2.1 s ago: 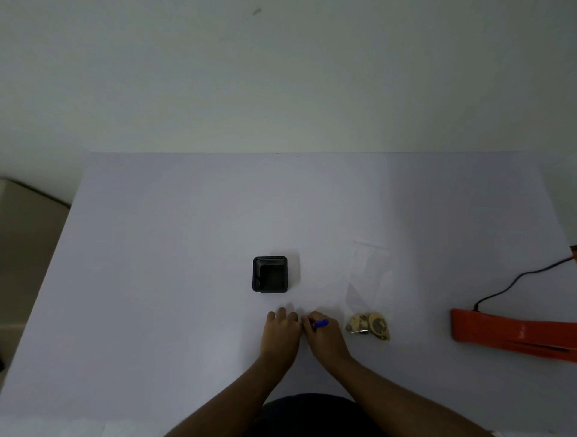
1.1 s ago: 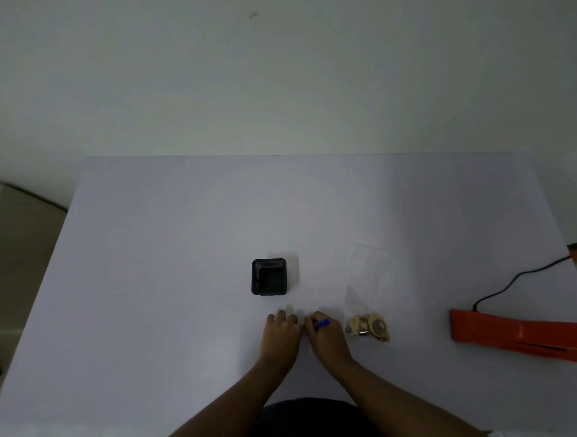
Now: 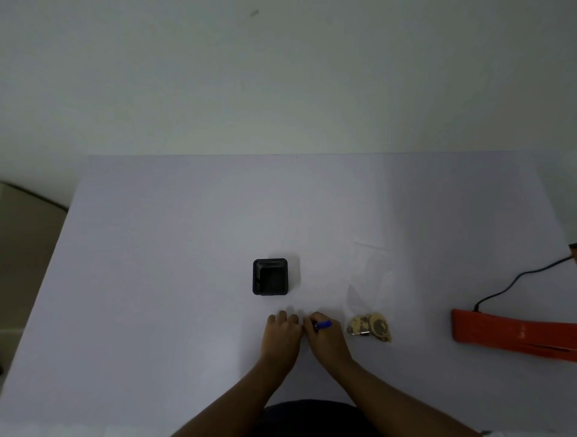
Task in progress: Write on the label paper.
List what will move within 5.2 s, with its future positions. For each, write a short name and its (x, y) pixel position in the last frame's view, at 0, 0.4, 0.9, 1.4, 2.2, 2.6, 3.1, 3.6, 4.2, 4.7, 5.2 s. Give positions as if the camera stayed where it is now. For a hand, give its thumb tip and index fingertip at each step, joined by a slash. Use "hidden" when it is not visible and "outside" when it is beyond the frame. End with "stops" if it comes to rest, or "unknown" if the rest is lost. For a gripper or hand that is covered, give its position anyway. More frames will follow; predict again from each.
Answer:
blue marker pen: (320, 325) (321, 325) (323, 326) (326, 326) (325, 325) (324, 322) (338, 282) (348, 272) (359, 263) (252, 245) (264, 279)
small blue pen cap: hidden hidden hidden hidden (272, 318) (274, 317) (287, 275) (300, 269) (306, 259) (226, 245) (247, 252)
left hand: (290, 331)/(293, 327) (290, 332)/(294, 327) (291, 331)/(294, 327) (292, 332)/(294, 328) (282, 332)/(271, 317) (277, 315)/(275, 319) (274, 274)/(284, 270) (286, 268)/(297, 263) (294, 248)/(310, 265) (217, 236)/(221, 254) (252, 266)/(242, 281)
right hand: (307, 320)/(309, 333) (308, 321)/(311, 335) (311, 321)/(314, 335) (314, 320)/(316, 334) (309, 315)/(311, 328) (305, 312)/(303, 319) (338, 253)/(308, 274) (343, 242)/(315, 265) (337, 234)/(320, 254) (310, 245)/(303, 259) (286, 278)/(288, 278)

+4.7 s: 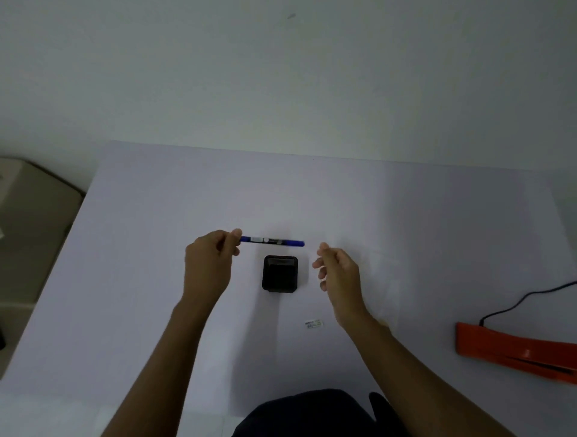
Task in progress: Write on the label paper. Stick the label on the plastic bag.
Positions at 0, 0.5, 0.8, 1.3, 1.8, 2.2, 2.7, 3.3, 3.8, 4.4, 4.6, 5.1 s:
blue marker pen: (269, 241) (274, 276) (276, 263) (281, 201) stops
small blue pen cap: (243, 239) (261, 247) (268, 251) (277, 193) stops
black mesh pen holder: (280, 274) (280, 274) (282, 266) (290, 211) (286, 208) stops
small white label sticker: (313, 323) (313, 323) (313, 323) (313, 323) (313, 323) (313, 323) (313, 323) (319, 325) (316, 324) (311, 318) (319, 314) (327, 300)
left hand: (235, 229)/(237, 247) (264, 262)/(253, 275) (266, 256)/(262, 260) (284, 197)/(288, 204) (290, 232)/(276, 222) (314, 320)/(311, 313) (321, 325)/(314, 322) (311, 321)/(312, 328) (307, 327)/(310, 323) (298, 317)/(300, 316) (307, 314)/(317, 318) (314, 300)/(323, 309)
right hand: (324, 246)/(315, 259) (295, 276)/(297, 277) (295, 274)/(293, 275) (303, 218)/(298, 220) (312, 238)/(307, 238) (334, 316)/(326, 308) (343, 334)/(332, 321) (330, 334)/(323, 320) (321, 332)/(321, 321) (321, 316)/(318, 312) (329, 310)/(323, 306) (325, 300)/(329, 291)

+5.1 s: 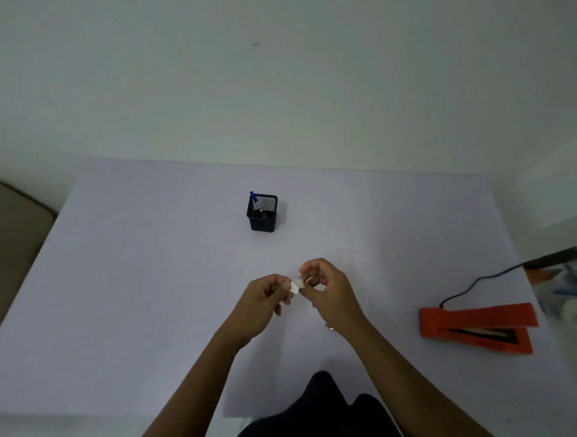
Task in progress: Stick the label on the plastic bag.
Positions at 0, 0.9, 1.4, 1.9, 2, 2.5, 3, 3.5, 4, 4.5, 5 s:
small white label sticker: (298, 283) (303, 291) (314, 307) (338, 286) (340, 283) (344, 280) stops
white label backing paper: (295, 288) (272, 319) stops
left hand: (287, 282)/(295, 290) (261, 315)/(264, 323) (307, 291)/(314, 306) (334, 278)/(337, 279) (338, 276)/(340, 276) (343, 275)/(341, 276) (344, 275)/(341, 281) (344, 276)/(339, 280) (342, 277)/(332, 277) (350, 273)/(333, 277) (348, 272)/(334, 277)
right hand: (297, 282)/(300, 274) (304, 293)/(301, 291) (319, 309)/(318, 306) (348, 283)/(344, 284) (347, 279)/(345, 284) (351, 277)/(350, 282) (352, 278)/(353, 286) (352, 279)/(356, 284) (354, 283)/(361, 283) (352, 279)/(361, 283) (350, 277)/(362, 281)

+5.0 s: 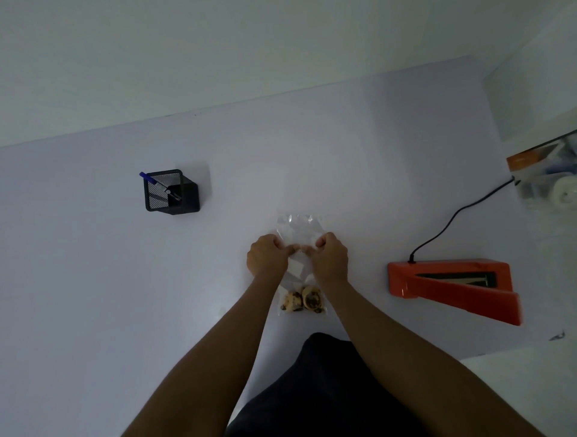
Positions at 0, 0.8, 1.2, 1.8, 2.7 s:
small white label sticker: (300, 248) (287, 235) (277, 162) (274, 159) (274, 159)
clear plastic bag with brass item: (301, 265) (291, 251) (280, 177) stops
left hand: (299, 243)/(282, 253) (284, 271)/(269, 272) (278, 211)/(263, 198) (321, 236)/(313, 230) (458, 280)/(417, 265)
right hand: (303, 246)/(318, 249) (316, 277)/(316, 277) (310, 205)/(305, 202) (334, 243)/(331, 233) (485, 300)/(511, 282)

